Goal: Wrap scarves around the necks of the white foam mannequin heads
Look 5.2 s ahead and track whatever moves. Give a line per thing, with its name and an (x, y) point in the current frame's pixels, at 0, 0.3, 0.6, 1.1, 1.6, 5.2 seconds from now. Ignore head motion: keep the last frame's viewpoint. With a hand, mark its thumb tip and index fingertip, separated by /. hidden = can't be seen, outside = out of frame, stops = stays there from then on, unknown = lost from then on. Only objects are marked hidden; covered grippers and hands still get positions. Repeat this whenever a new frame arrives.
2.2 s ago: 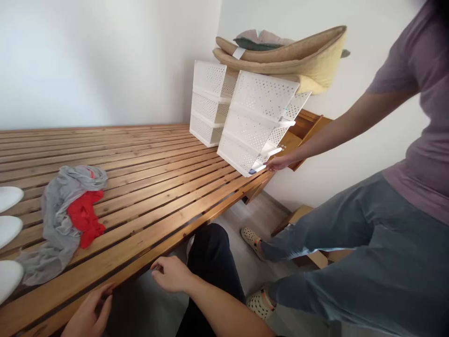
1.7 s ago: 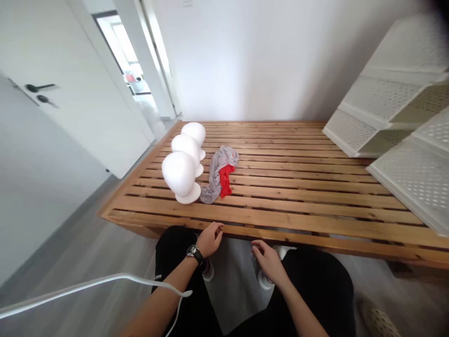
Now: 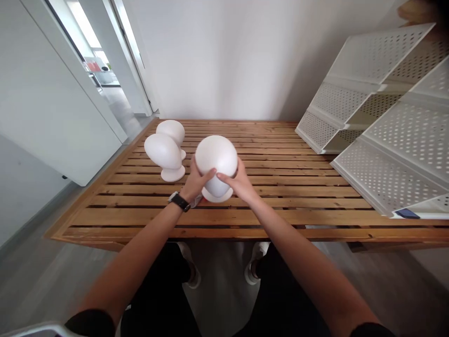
white foam mannequin head: (216, 165) (238, 179) (237, 178) (236, 185) stops
gray scarf: (198, 171) (198, 171) (198, 171) (201, 164) (195, 172) (241, 159)
left hand: (213, 168)/(195, 152) (240, 180)/(223, 164) (238, 184)/(220, 167) (207, 176)/(197, 171) (189, 171)/(192, 173) (127, 112)/(126, 117)
right hand: (217, 174)/(232, 154) (242, 183)/(251, 168) (241, 188)/(251, 171) (253, 199)/(265, 186) (250, 259)/(250, 234) (340, 180)/(325, 183)

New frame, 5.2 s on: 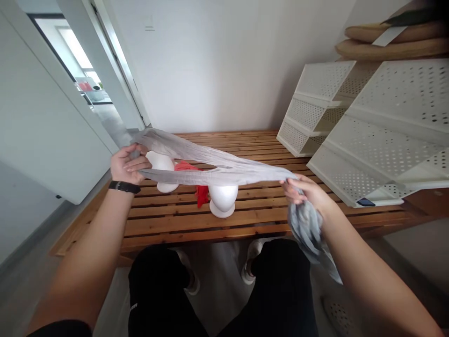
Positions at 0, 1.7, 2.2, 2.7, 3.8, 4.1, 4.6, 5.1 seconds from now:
white foam mannequin head: (223, 198) (223, 198) (223, 198) (223, 198) (223, 198) (220, 187) stops
gray scarf: (224, 168) (231, 219) (229, 220) (234, 217) (220, 223) (220, 226) (214, 226) (210, 224)
left hand: (135, 142)/(136, 147) (228, 215)/(227, 216) (230, 216)/(229, 213) (235, 214)/(234, 213) (221, 215)/(223, 212) (225, 219)/(226, 213) (209, 240)/(208, 247) (203, 242)/(202, 246)
right hand: (286, 180)/(281, 183) (230, 211)/(232, 209) (227, 214)/(228, 211) (228, 221)/(233, 213) (242, 220)/(240, 216) (216, 197)/(228, 175) stops

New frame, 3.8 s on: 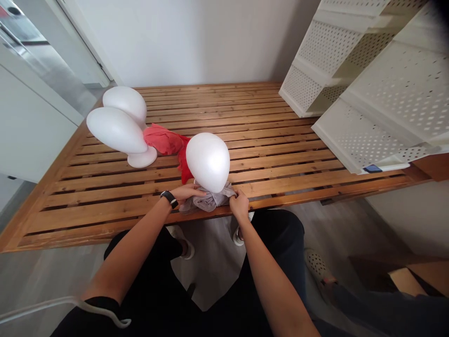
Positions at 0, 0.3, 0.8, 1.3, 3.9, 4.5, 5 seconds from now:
white foam mannequin head: (208, 163) (201, 162) (199, 161) (199, 164) (291, 101) (288, 105) (288, 105)
gray scarf: (209, 198) (209, 202) (203, 202) (198, 201) (259, 154) (258, 151) (285, 142)
left hand: (207, 196)/(210, 191) (214, 200)/(214, 191) (194, 226)/(194, 231) (185, 231)/(185, 234) (280, 101)/(265, 101) (213, 167)/(211, 161) (201, 187)/(201, 184)
right hand: (234, 197)/(231, 193) (198, 176)/(214, 143) (198, 173)/(210, 138) (199, 177)/(210, 142) unknown

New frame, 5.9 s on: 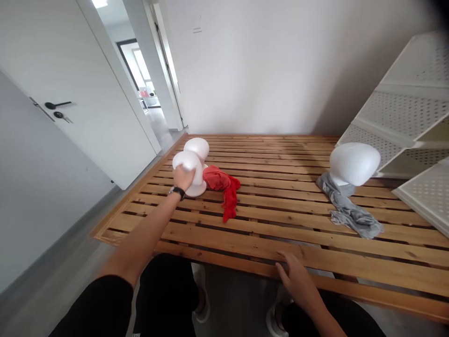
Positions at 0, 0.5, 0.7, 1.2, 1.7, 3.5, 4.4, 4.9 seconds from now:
white foam mannequin head: (188, 170) (182, 171) (181, 171) (171, 163) (243, 197) (255, 202) (257, 206) (255, 206)
left hand: (195, 170)/(183, 164) (194, 161)/(170, 159) (192, 161)/(169, 159) (184, 153)/(157, 148) (264, 196)/(239, 176) (244, 233)/(246, 218) (214, 182)/(212, 179) (202, 165)/(202, 165)
right hand: (277, 262)/(275, 253) (279, 258)/(276, 249) (279, 257)/(276, 249) (279, 253)/(276, 244) (243, 250)/(266, 217) unknown

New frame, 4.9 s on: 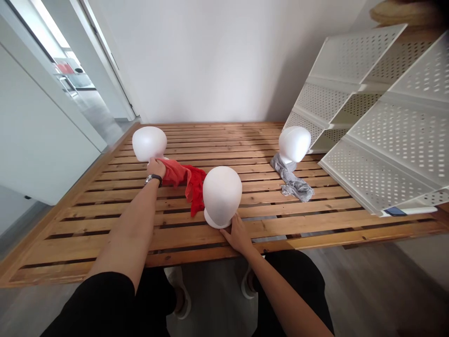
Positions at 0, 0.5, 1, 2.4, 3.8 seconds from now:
white foam mannequin head: (222, 196) (221, 198) (226, 205) stops
coral pink scarf: (172, 172) (136, 154) (131, 227) hidden hidden
left hand: (158, 160)/(159, 161) (109, 96)/(113, 110) (123, 172)/(144, 146) (108, 303)/(150, 260) (242, 154)/(254, 164)
right hand: (223, 229)/(229, 210) (225, 229)/(232, 209) (257, 255)/(262, 234) (288, 286)/(284, 278) (231, 304)/(213, 244)

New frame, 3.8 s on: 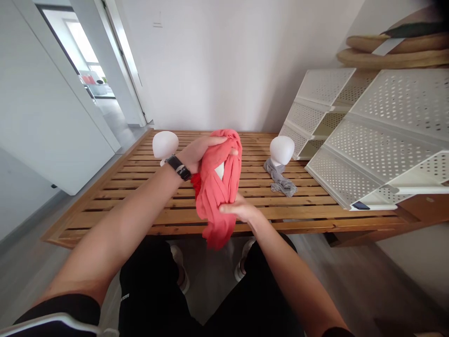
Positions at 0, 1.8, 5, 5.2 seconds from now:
coral pink scarf: (220, 190) (198, 195) (209, 202) (205, 198)
right hand: (221, 210)/(213, 193) (235, 201)/(235, 194) (215, 179)/(229, 160) (217, 178)/(232, 159)

